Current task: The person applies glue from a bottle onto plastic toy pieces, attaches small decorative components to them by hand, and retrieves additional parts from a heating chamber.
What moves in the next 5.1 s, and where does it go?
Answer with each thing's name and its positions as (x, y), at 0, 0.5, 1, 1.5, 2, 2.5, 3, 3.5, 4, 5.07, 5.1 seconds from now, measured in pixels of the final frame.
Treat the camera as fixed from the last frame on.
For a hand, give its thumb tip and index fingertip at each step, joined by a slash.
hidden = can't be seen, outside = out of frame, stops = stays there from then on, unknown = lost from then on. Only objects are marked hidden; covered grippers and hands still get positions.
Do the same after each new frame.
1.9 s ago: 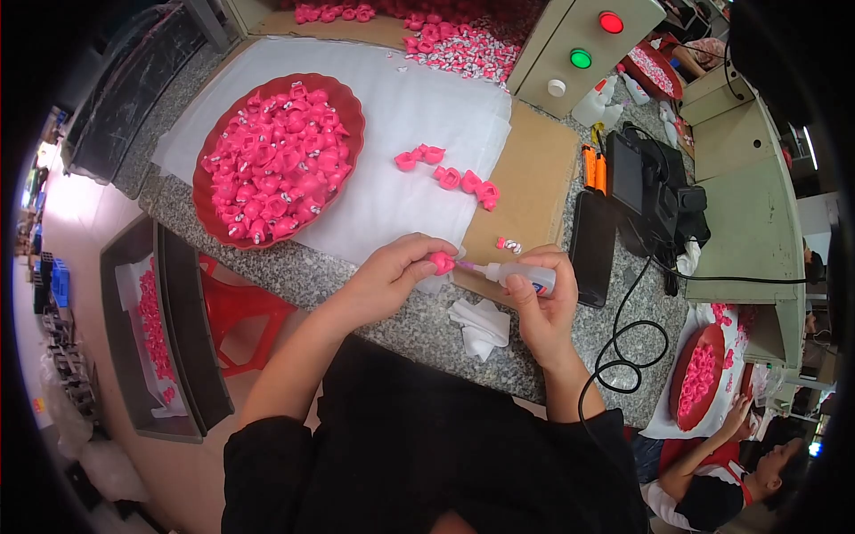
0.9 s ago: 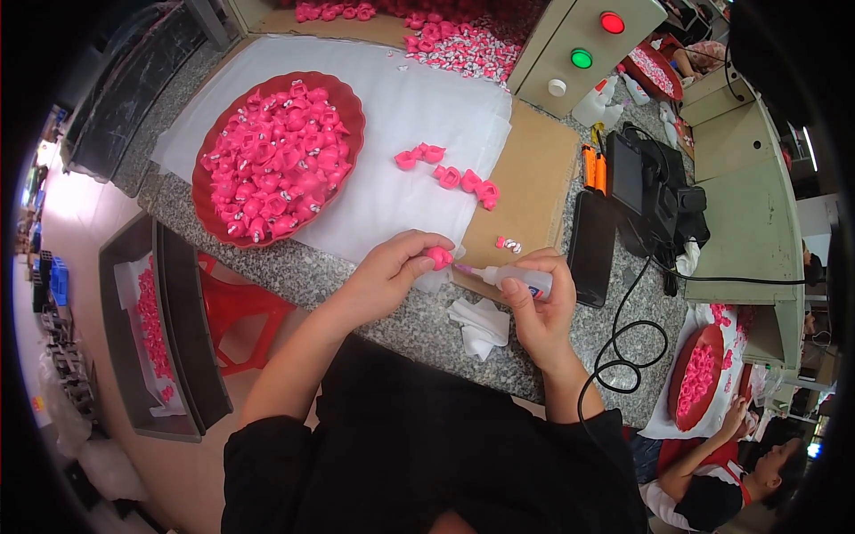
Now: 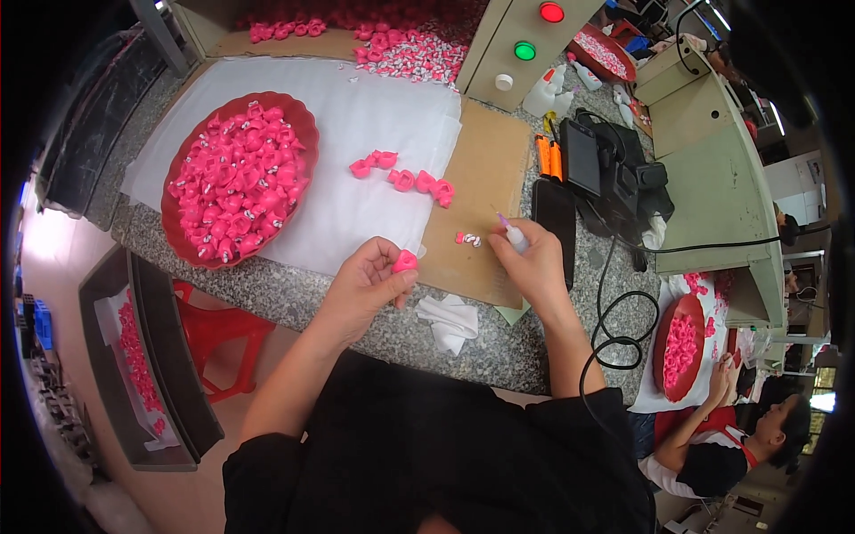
small glue bottle: (517, 239) (511, 243) (479, 272) (473, 274) (464, 276) (467, 276) (467, 278) (468, 272) (472, 270) (481, 273) (479, 273)
pink plastic toy piece: (405, 262) (411, 266) (420, 270) (418, 275) (425, 275) (430, 274) (429, 273) (320, 232) hidden hidden hidden
pink plastic toy piece: (361, 168) (361, 168) (361, 168) (361, 168) (361, 168) (361, 168) (361, 168) (361, 168) hidden (399, 252) (399, 252)
tiny pink and white decoration: (477, 243) (474, 244) (435, 263) (429, 273) (435, 276) (398, 258) (360, 241) (324, 224) hidden hidden hidden
left hand: (414, 275)/(404, 267) (420, 279)/(421, 255) (420, 273)/(423, 258) (422, 284)/(426, 263) (428, 283)/(435, 266) (438, 282)/(449, 274) (442, 280)/(451, 268) (323, 239)/(323, 217) (370, 180)/(365, 158) (409, 263)/(403, 247) (409, 263)/(403, 248)
right hand: (498, 246)/(502, 241) (480, 256)/(486, 252) (447, 270)/(443, 270) (442, 276)/(443, 279) (443, 272)/(433, 279) (447, 274)/(435, 279) (452, 264)/(439, 274) (476, 253)/(452, 257) (480, 250)/(453, 244) (469, 277)/(482, 261) (466, 279)/(480, 263)

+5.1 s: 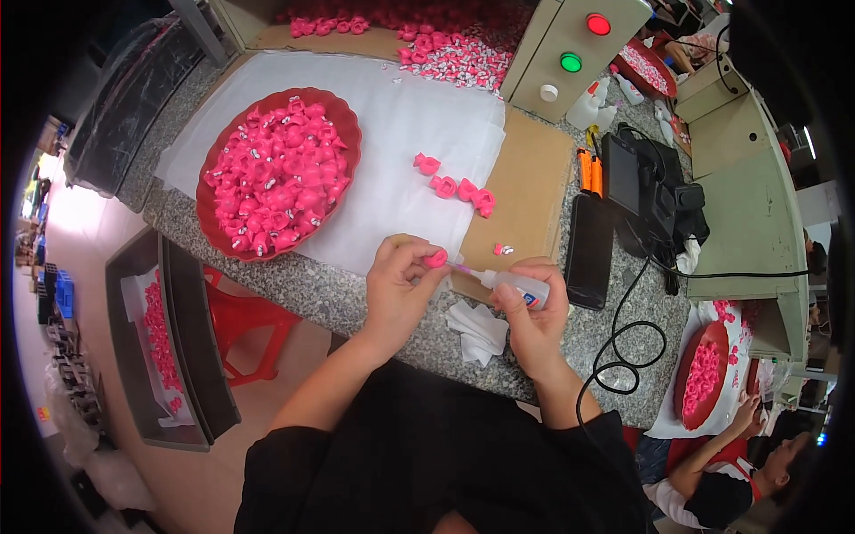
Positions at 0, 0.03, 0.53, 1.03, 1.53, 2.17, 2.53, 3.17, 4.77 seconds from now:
pink plastic toy piece: (436, 258) (435, 258) (435, 259) (435, 260) (434, 262) (435, 262) (437, 268) (439, 274) hidden

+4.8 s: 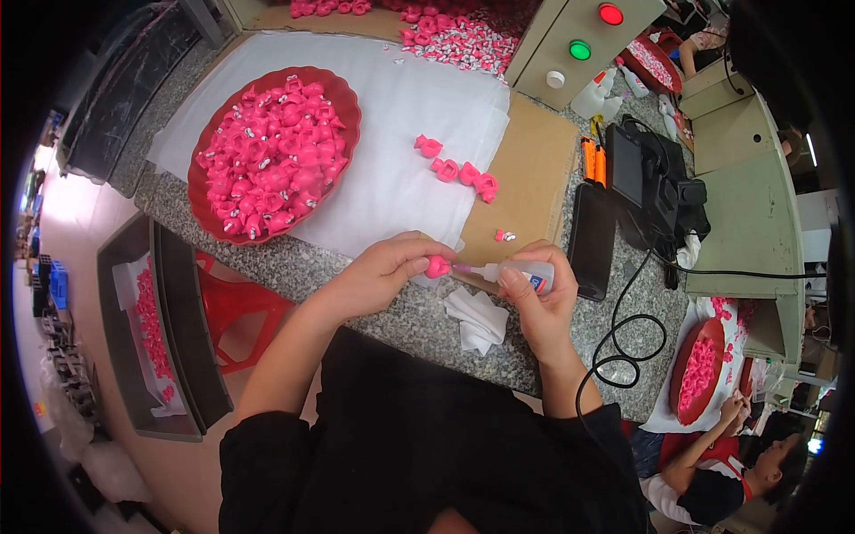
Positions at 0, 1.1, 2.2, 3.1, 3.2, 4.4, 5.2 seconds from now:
small glue bottle: (521, 274) (559, 236) (534, 222) (501, 272) (500, 274) (496, 271) (493, 279)
pink plastic toy piece: hidden (435, 255) (450, 265) (447, 267) (447, 267) (450, 267) (458, 267)
tiny pink and white decoration: (509, 236) (509, 236) (507, 232) (458, 269) (458, 269) hidden hidden
right hand: (507, 274)/(517, 266) (553, 242)/(553, 229) (515, 229)/(516, 240) (467, 274)/(470, 271) (467, 275)/(470, 271) (473, 270)/(462, 268) (478, 272)/(466, 271)

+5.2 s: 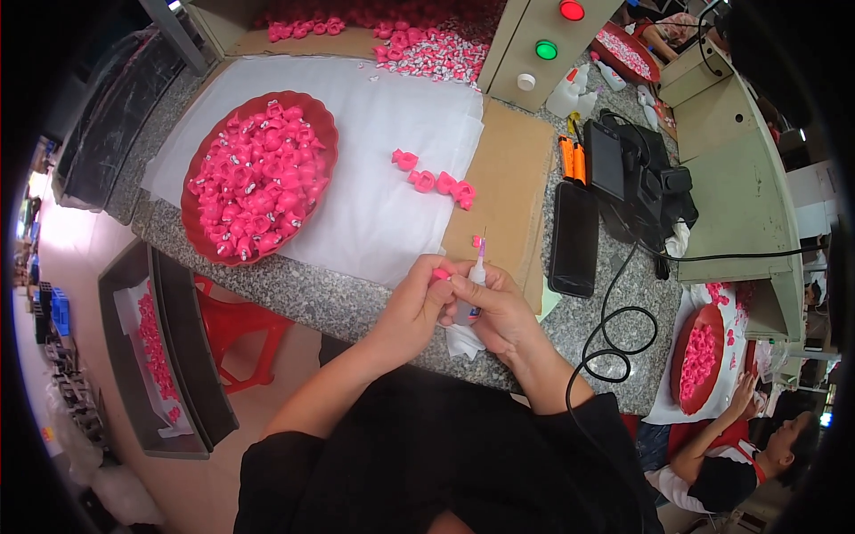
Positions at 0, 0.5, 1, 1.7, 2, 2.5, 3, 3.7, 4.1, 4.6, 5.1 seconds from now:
small glue bottle: (474, 284) (476, 281) (474, 290) (485, 268) (509, 245) (495, 277) (486, 282) (487, 280) (490, 278) stops
pink plastic toy piece: (440, 275) (442, 271) (412, 262) hidden hidden hidden hidden hidden hidden hidden hidden
pink plastic toy piece: (422, 180) (422, 180) (422, 180) (421, 183) (418, 209) (411, 252) (412, 255) (413, 254) (411, 254) (414, 255) (416, 261)
pink plastic toy piece: (405, 160) (405, 160) (405, 160) (406, 153) (398, 125) stops
left hand: (450, 281)/(458, 276) (452, 275)/(458, 273) (401, 259)/(433, 264) (429, 202)/(426, 176) (416, 213)/(426, 211) (420, 267)/(418, 240) (420, 267)/(416, 242) (421, 268)/(417, 242) (422, 268)/(411, 247) (419, 268)/(419, 249) (415, 269)/(424, 257)
right hand: (459, 278)/(448, 278) (461, 272)/(448, 274) (475, 260)/(460, 271) (497, 249)/(477, 241) (517, 241)/(509, 232) (481, 284)/(495, 267) (471, 286)/(489, 269) (471, 288)/(488, 272) (475, 283)/(491, 269) (477, 281)/(494, 268) (482, 279)/(499, 266)

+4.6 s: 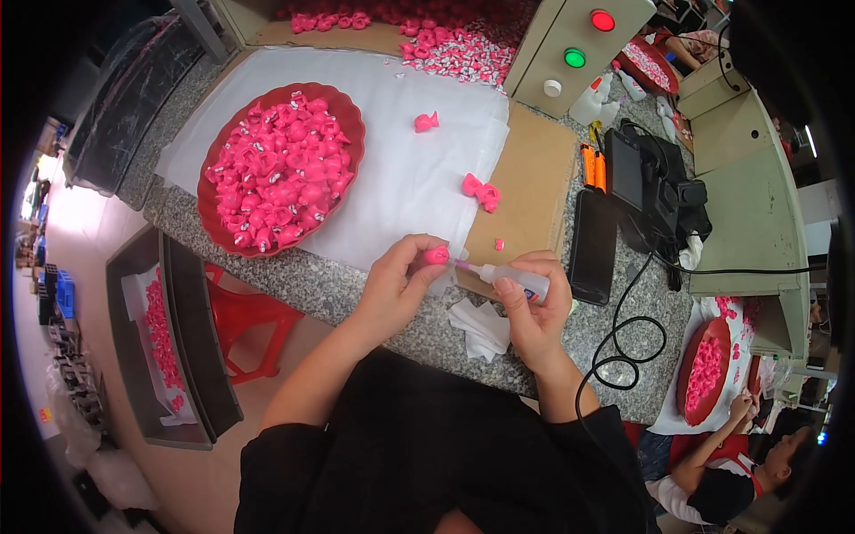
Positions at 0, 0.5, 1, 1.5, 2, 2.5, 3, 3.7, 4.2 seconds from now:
small glue bottle: (516, 279) (519, 280) (516, 281) (514, 280) (515, 284) (516, 282) (513, 283) (535, 258) (538, 254)
left hand: (441, 268)/(441, 249) (437, 269)/(447, 257) (437, 269)/(448, 256) (437, 268)/(449, 256) (434, 265)/(446, 252) (435, 266)/(444, 253) (436, 276)/(428, 258) (440, 273)/(424, 258) (441, 277)/(431, 261)
right hand: (500, 285)/(516, 272) (505, 283)/(521, 270) (499, 284)/(518, 271) (498, 285)/(518, 272) (497, 288)/(517, 273) (499, 285)/(518, 274) (497, 285)/(513, 275) (524, 265)/(532, 255) (535, 252)/(533, 241)

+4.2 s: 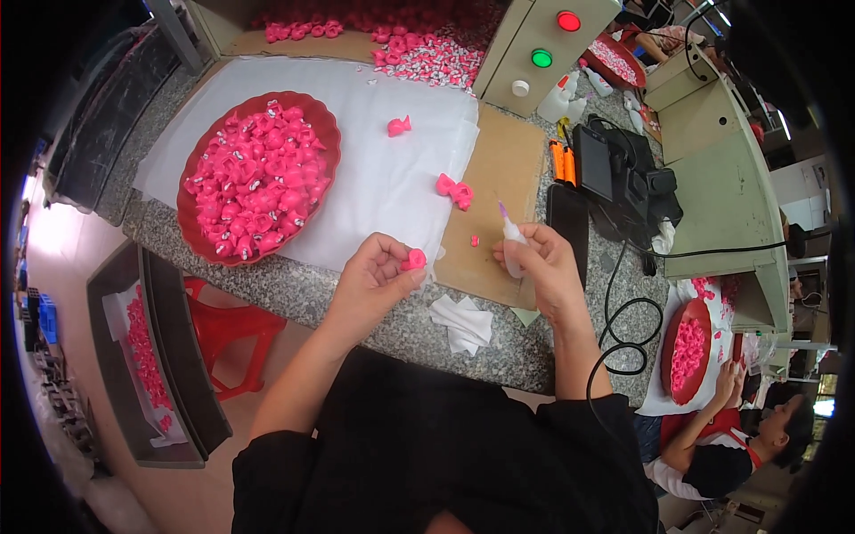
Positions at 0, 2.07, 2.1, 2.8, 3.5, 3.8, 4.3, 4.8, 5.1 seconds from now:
small glue bottle: (514, 248) (481, 280) (481, 279) (478, 286) (492, 286) (499, 284) (511, 279) (522, 279) (526, 275)
pink plastic toy piece: (414, 259) (441, 277) (441, 278) (447, 278) (411, 262) (373, 229) hidden hidden hidden
tiny pink and white decoration: (474, 240) (451, 278) (451, 279) (431, 269) (408, 257) (371, 228) hidden hidden hidden
left hand: (421, 276)/(410, 261) (445, 284)/(452, 274) (446, 284)/(456, 275) (456, 285)/(462, 287) (412, 248)/(424, 265) (373, 215)/(386, 235) (345, 101)/(342, 104) (471, 59)/(479, 45) (478, 46)/(479, 41)
right hand: (511, 247)/(508, 237) (456, 282)/(449, 277) (458, 281)/(450, 276) (458, 283)/(450, 282) (488, 249)/(470, 268) (494, 250)/(480, 265) (502, 247)/(493, 260) (514, 252)/(508, 259) (516, 255)/(510, 259)

